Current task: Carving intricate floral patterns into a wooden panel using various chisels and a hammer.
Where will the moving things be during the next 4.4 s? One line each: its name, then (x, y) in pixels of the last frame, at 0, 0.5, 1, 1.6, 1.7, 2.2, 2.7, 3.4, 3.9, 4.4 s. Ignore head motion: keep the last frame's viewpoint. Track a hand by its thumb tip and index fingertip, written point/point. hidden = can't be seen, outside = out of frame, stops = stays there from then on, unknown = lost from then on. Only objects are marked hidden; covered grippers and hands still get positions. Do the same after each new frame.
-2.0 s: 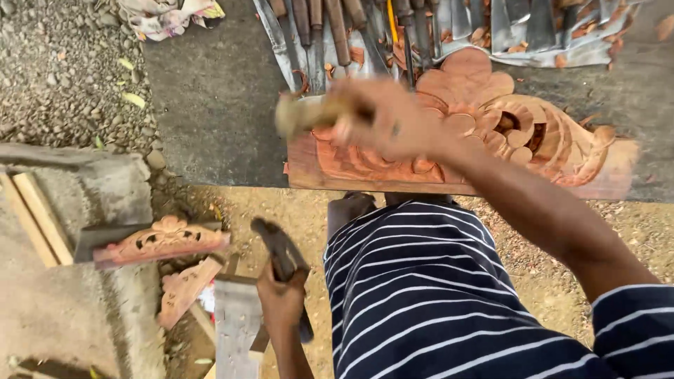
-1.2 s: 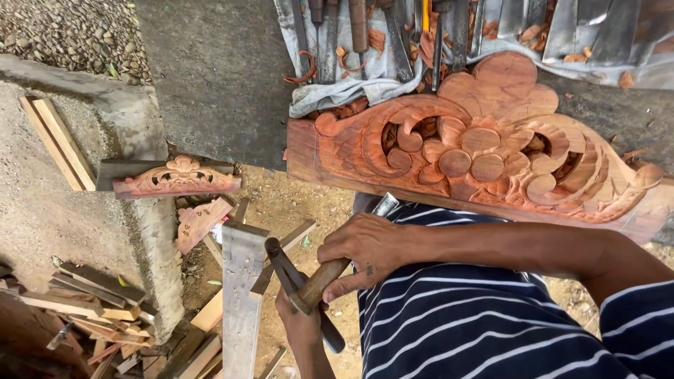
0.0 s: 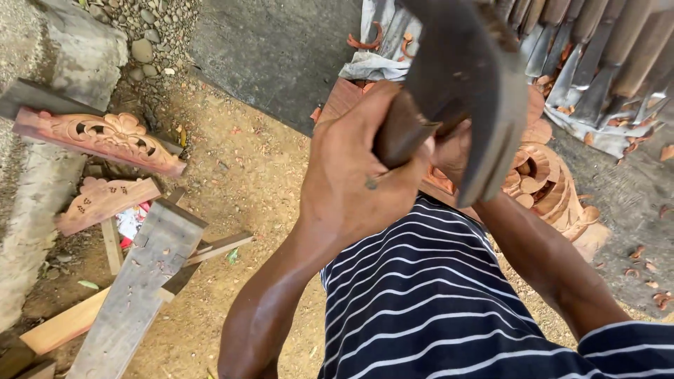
claw hammer: (421, 111) (406, 170) (374, 158) (365, 160) (326, 156) (256, 58) (255, 37) (246, 67) (255, 31) (255, 65)
wide gouge with thick brown handle and shiny blade: (448, 108) (432, 128) (433, 133) (435, 140) (552, 149) (661, 113) (587, 133) outside outside outside
left hand: (425, 139)/(415, 112) (382, 184)/(388, 158) (364, 186)/(354, 156) (348, 188)/(349, 161) (336, 170)/(319, 162) (271, 72)/(251, 67) (268, 55)/(245, 44) (255, 78)/(243, 69) (266, 39)/(245, 33) (263, 76)/(248, 68)
right hand: (484, 108)/(435, 99) (456, 125)/(424, 107) (434, 134)/(406, 113) (439, 115)/(417, 127) (489, 101)/(459, 116) outside/(619, 128) (590, 141)/(566, 144) outside outside outside

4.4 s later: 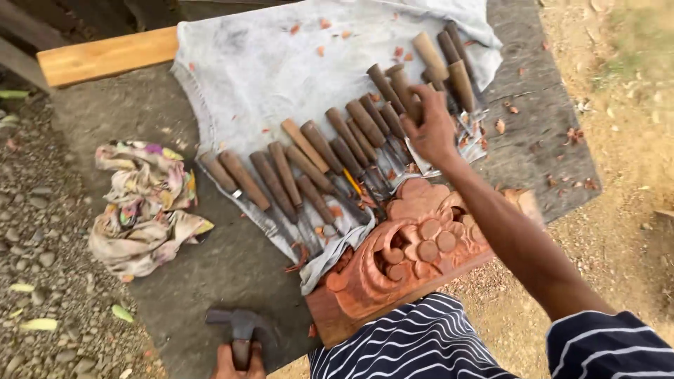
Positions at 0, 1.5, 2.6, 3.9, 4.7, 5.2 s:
claw hammer: (241, 345) (232, 324) (452, 323) (496, 244) (437, 274) (416, 275)
wide gouge with thick brown handle and shiny blade: (413, 114) (438, 148) stops
dark-bladed chisel with pale-ended handle: hidden (453, 225) (419, 234) (426, 242) (410, 271) (416, 233)
left hand: (253, 346)/(239, 353) (249, 325)/(229, 335) (485, 330)/(448, 301) (483, 263)/(487, 227) (427, 296)/(423, 262) (418, 292)/(414, 262)
right hand: (405, 117)/(415, 86) (417, 254)/(417, 244) (407, 259)/(405, 251) (416, 267)/(406, 249) (400, 264)/(398, 258) (395, 270)/(391, 252)

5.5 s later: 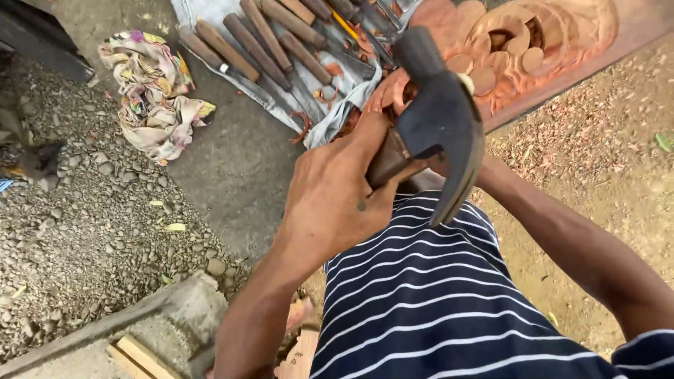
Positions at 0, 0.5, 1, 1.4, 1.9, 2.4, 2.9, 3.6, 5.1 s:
claw hammer: (393, 156) (396, 162) (439, 123) (471, 83) (374, 145) (355, 148) (382, 139) (399, 132) (336, 106)
dark-bladed chisel with pale-ended handle: (455, 93) hidden hidden hidden (432, 157) (450, 115) (438, 133) (419, 159) (443, 123)
left hand: (394, 178)/(388, 134) (386, 187)/(391, 128) (427, 148)/(425, 78) (451, 134)/(440, 53) (401, 179)/(369, 140) (350, 174)/(344, 147) (371, 163)/(391, 111) (376, 141)/(392, 102) (336, 129)/(330, 103)
right hand: (420, 152)/(414, 133) (412, 151)/(406, 127) (410, 166)/(402, 143) (410, 169)/(404, 153) (411, 166)/(402, 156) (407, 159)/(410, 138) (418, 148)/(411, 113) (393, 155)/(397, 131) (387, 142)/(399, 125)

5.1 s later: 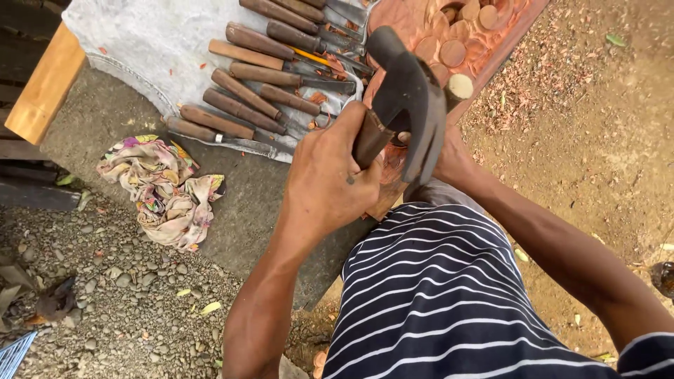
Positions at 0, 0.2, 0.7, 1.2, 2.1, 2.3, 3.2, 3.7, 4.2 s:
claw hammer: (374, 132) (424, 107) (482, 78) (404, 114) (526, 45) (425, 111) (383, 105) (488, 68) (529, 74)
dark-bladed chisel with pale-ended handle: (451, 101) (447, 106) (438, 118) (430, 129) (443, 104) (446, 99) hidden hidden hidden
left hand: (381, 152)/(367, 132) (408, 135)/(403, 99) (452, 101)/(468, 32) (408, 145)/(390, 105) (474, 80)/outside (429, 95)/(440, 67) (373, 134)/(375, 77) (441, 100)/(457, 47) (493, 85)/(504, 50)
right hand: (404, 141)/(409, 121) (411, 142)/(407, 116) (419, 137)/(411, 121) (404, 144)/(400, 126) (397, 132)/(403, 113) (400, 136)/(403, 118) (398, 128)/(394, 106) (411, 141)/(411, 119) (409, 140)/(408, 124)

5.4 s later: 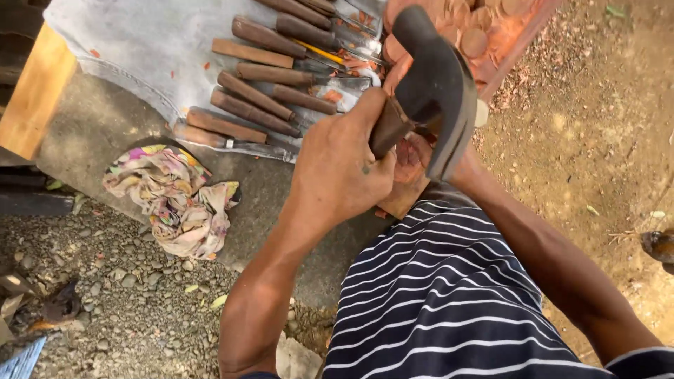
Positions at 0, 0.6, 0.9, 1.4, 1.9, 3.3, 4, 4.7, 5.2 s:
claw hammer: (392, 124) (406, 131) (444, 119) (455, 113) (521, 104) (511, 96) (430, 117) (567, 103) (524, 120)
dark-bladed chisel with pale-ended handle: (472, 116) (492, 118) hidden hidden hidden hidden (448, 152) hidden hidden
left hand: (390, 154)/(382, 122) (402, 153)/(404, 86) (430, 150)/(426, 105) (436, 146)/(439, 96) (479, 142)/(501, 79) (560, 87)/(561, 69) (411, 148)/(407, 109) (523, 131)/(565, 63) (565, 117)/(581, 101)
right hand: (412, 143)/(413, 123) (417, 136)/(417, 110) (411, 148)/(424, 116) (410, 145)/(418, 120) (409, 144)/(417, 116) (407, 149)/(414, 118) (414, 145)/(423, 119) (430, 142)/(432, 119) (409, 145)/(419, 116)

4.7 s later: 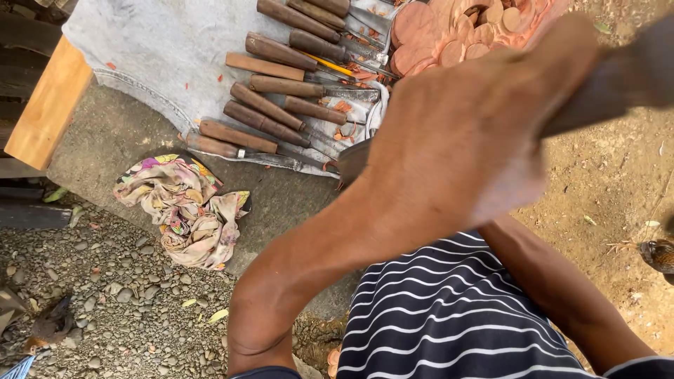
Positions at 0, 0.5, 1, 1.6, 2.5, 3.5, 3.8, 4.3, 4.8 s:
claw hammer: (563, 103) (521, 120) (439, 111) (435, 129) (513, 111) (473, 116) (599, 127) (524, 71) (453, 100)
left hand: (521, 130)/(561, 64) (561, 116)/(576, 101) (434, 140)/(413, 100) (416, 159)/(415, 120) (489, 102)/(498, 69) (446, 138)/(452, 93) (541, 144)/(592, 77) (473, 96)/(499, 33) (444, 99)/(447, 74)
right hand: (426, 142)/(427, 120) (405, 145)/(414, 117) (408, 144)/(420, 109) (412, 149)/(430, 117) (401, 164)/(407, 136) (416, 144)/(418, 122) (414, 148)/(418, 126) (416, 156)/(424, 134) (410, 154)/(426, 125)

